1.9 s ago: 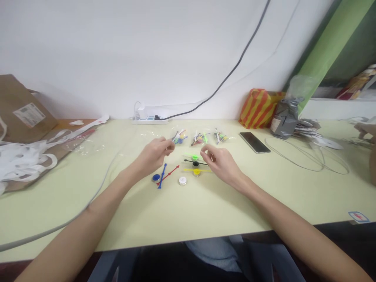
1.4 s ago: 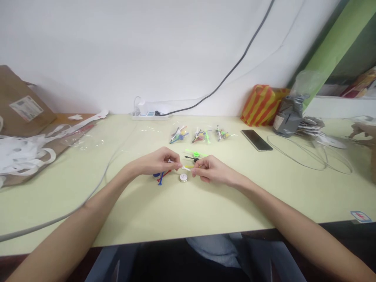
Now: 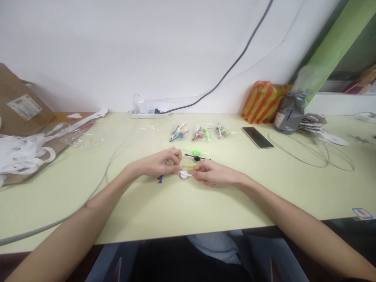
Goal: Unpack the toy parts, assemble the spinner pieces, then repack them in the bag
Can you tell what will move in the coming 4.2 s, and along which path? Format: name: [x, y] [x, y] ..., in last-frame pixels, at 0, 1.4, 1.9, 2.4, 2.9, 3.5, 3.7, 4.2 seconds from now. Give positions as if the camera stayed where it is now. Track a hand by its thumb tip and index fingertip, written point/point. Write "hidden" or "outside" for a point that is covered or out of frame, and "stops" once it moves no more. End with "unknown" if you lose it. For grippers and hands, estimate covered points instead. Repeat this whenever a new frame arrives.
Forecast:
white spinner arrow: [185, 174] [200, 172] stops
white round spinner base: [184, 175] [200, 174] stops
red spinner arrow: [168, 170] [168, 170] [168, 170] [168, 170] [168, 170] [168, 170] [162, 170] [178, 150]
red round spinner base: hidden [154, 156] [154, 156] [154, 156] [155, 155] [158, 153] [158, 154] [171, 155]
left hand: [184, 170]/[172, 175] [191, 167]/[185, 172] [169, 144]/[161, 151] [157, 150]/[158, 151] [157, 157]/[157, 155] [162, 157]/[163, 156] [161, 157]/[163, 157] [174, 158]/[177, 158]
right hand: [193, 178]/[204, 182] [208, 172]/[221, 176] [203, 150]/[214, 161] [191, 167]/[184, 164] [197, 162]/[188, 162] [171, 167]/[170, 167] [167, 166]/[168, 167] [190, 141]/[188, 147]

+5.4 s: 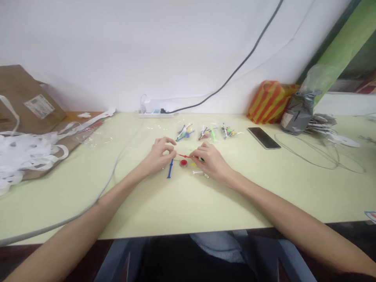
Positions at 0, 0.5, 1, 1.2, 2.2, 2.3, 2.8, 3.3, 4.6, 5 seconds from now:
red spinner arrow: [187, 157] [185, 161] [184, 162] [184, 161] [214, 143] [214, 145] [208, 148] stops
red round spinner base: [184, 163] [184, 163] [184, 163] [184, 163] [215, 142] [214, 146] [209, 149] hidden [209, 149] [209, 149]
blue spinner arrow: [170, 168] [170, 168] [170, 168] [170, 168] [170, 168] [170, 168] [170, 168] [171, 166] [183, 157] [183, 163]
blue round spinner base: [163, 168] [163, 168] [163, 168] [163, 168] [163, 168] [163, 168] [163, 158] [183, 166] stops
left hand: [177, 151]/[173, 159] [177, 155]/[172, 162] [177, 155]/[170, 163] [176, 154]/[171, 162] [169, 149]/[166, 153] [167, 152]/[161, 155] [165, 160]/[164, 159] [173, 160]/[165, 162] [178, 156]/[178, 158] [178, 160]/[177, 163]
right hand: [192, 158]/[189, 159] [191, 162]/[192, 166] [191, 164]/[191, 167] [191, 162]/[192, 166] [222, 135]/[219, 138] [221, 139]/[217, 140] [220, 142]/[216, 143] [208, 147]/[202, 151] [189, 164]/[187, 164] [192, 167]/[189, 171]

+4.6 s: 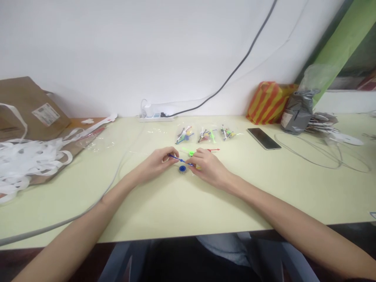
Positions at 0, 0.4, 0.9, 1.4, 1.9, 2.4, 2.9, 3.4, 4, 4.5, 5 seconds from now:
blue spinner arrow: [182, 161] [182, 166] [182, 167] [181, 169] [182, 171] [183, 169] [184, 156] [204, 143] [210, 142] [204, 146] [204, 145]
blue round spinner base: [182, 169] [182, 169] [182, 169] [182, 170] [182, 171] [183, 171] [182, 158] [205, 143] [210, 142] [202, 147] [202, 147]
left hand: [178, 160]/[178, 161] [177, 163]/[177, 167] [177, 164]/[178, 168] [177, 165]/[178, 171] [172, 166]/[175, 173] [169, 161]/[177, 168] [171, 152]/[175, 156] [172, 151]/[181, 142] [171, 154]/[178, 151] [163, 147]/[169, 140] [162, 143]/[157, 137]
right hand: [188, 167]/[186, 167] [191, 170]/[189, 173] [192, 171]/[190, 175] [193, 171]/[192, 177] [194, 175]/[194, 181] [191, 170]/[190, 175] [194, 159]/[188, 162] [214, 136]/[209, 137] [218, 139]/[215, 138] [211, 140]/[211, 145] [206, 146]/[201, 143]

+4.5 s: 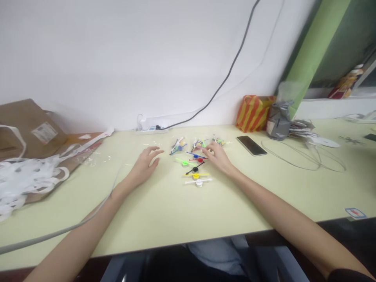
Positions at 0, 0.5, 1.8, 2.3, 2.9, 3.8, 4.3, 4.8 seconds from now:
blue spinner arrow: [196, 156] [195, 156] [196, 155] [200, 149] [189, 161] [183, 170] [174, 182] [182, 171]
blue round spinner base: [196, 157] [196, 156] [196, 155] [200, 149] [189, 160] [183, 169] [175, 180] [181, 171]
clear plastic bag: [151, 145] [152, 149] [158, 156] [161, 172] [166, 197] [164, 199] [167, 192] [176, 183]
left hand: [159, 158]/[165, 152] [158, 155]/[153, 149] [162, 156]/[157, 155] [169, 157]/[165, 162] [176, 162]/[178, 170] [176, 160]/[182, 162] [173, 156]/[184, 156] [183, 180]/[192, 161]
right hand: [203, 149]/[204, 154] [199, 156]/[195, 153] [204, 156]/[204, 160] [209, 145]/[207, 148] [200, 153]/[198, 157] [190, 158]/[187, 163] [185, 165]/[184, 169] [192, 158]/[188, 163]

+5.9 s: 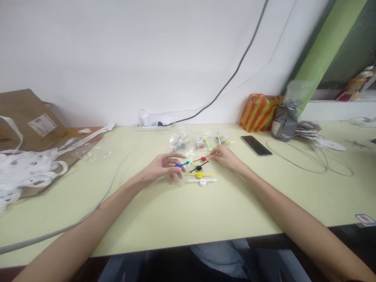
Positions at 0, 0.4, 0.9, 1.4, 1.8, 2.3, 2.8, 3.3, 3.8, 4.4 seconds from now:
red spinner arrow: [203, 158] [217, 131] [196, 146] [185, 162] [177, 167] [172, 159] [173, 162] [175, 163] [178, 155] [168, 147]
red round spinner base: [203, 159] [217, 132] [197, 145] [185, 162] [177, 169] [172, 160] [173, 162] [174, 164] [178, 156] [168, 147]
blue spinner arrow: [180, 165] [178, 170] [179, 181] [179, 183] [174, 180] [172, 170] [171, 172] [174, 172] [177, 167] [169, 153]
blue round spinner base: [179, 165] [178, 170] [178, 182] [177, 183] [174, 180] [172, 170] [172, 172] [174, 172] [177, 167] [168, 154]
green spinner: [189, 161] [189, 161] hidden hidden hidden [188, 163] [189, 142] [179, 131] [172, 158] [161, 151]
clear plastic bag: [181, 155] [177, 157] [182, 175] [182, 180] [180, 174] [174, 158] [175, 159] [176, 157] [177, 153] [162, 145]
left hand: [182, 169]/[186, 159] [179, 171]/[184, 162] [180, 184]/[190, 162] [180, 184]/[189, 161] [179, 177]/[186, 160] [177, 164]/[179, 150] [176, 167]/[181, 150] [178, 170]/[181, 149] [178, 167]/[182, 150] [172, 159]/[169, 138]
right hand: [210, 155]/[210, 157] [226, 131]/[225, 137] [209, 142]/[205, 146] [196, 152]/[192, 158] [201, 148]/[192, 147] [194, 159]/[193, 163] [196, 137]/[195, 141] [187, 124]/[187, 130] [183, 121]/[178, 127] [207, 171]/[204, 164]

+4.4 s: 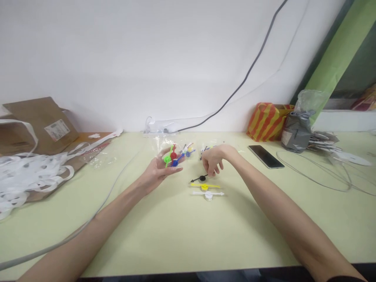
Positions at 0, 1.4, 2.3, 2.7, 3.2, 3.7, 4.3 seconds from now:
red spinner arrow: [174, 155] [184, 171] [183, 174] [180, 178] [183, 180] [184, 179] [181, 170]
red round spinner base: [174, 156] [182, 173] [182, 176] [180, 180] [183, 182] [183, 181] [181, 170]
blue spinner arrow: [175, 162] [179, 185] [180, 189] [180, 192] [181, 193] [181, 190] [181, 182]
blue round spinner base: [175, 163] [179, 185] [180, 190] [179, 192] [181, 193] [181, 190] [181, 182]
green spinner: [167, 159] hidden [166, 190] [168, 191] [168, 193] [170, 190] [169, 184]
black spinner: [202, 178] [182, 168] [177, 174] [176, 176] [178, 180] hidden hidden
yellow spinner: [204, 187] [204, 187] [209, 132] [194, 149] [182, 165] [179, 163] [175, 168]
clear plastic bag: [169, 153] [183, 171] [182, 178] [181, 182] [182, 183] [182, 181] [180, 177]
left hand: [178, 168]/[175, 146] [185, 179]/[188, 160] [186, 184]/[190, 165] [185, 188]/[190, 169] [185, 187]/[193, 172] [186, 186]/[192, 166] [184, 173]/[183, 162]
right hand: [214, 182]/[211, 175] [201, 140]/[201, 143] [214, 131]/[207, 134] [201, 147]/[197, 151] [191, 156]/[186, 161] [187, 156]/[182, 159] [195, 134]/[186, 132]

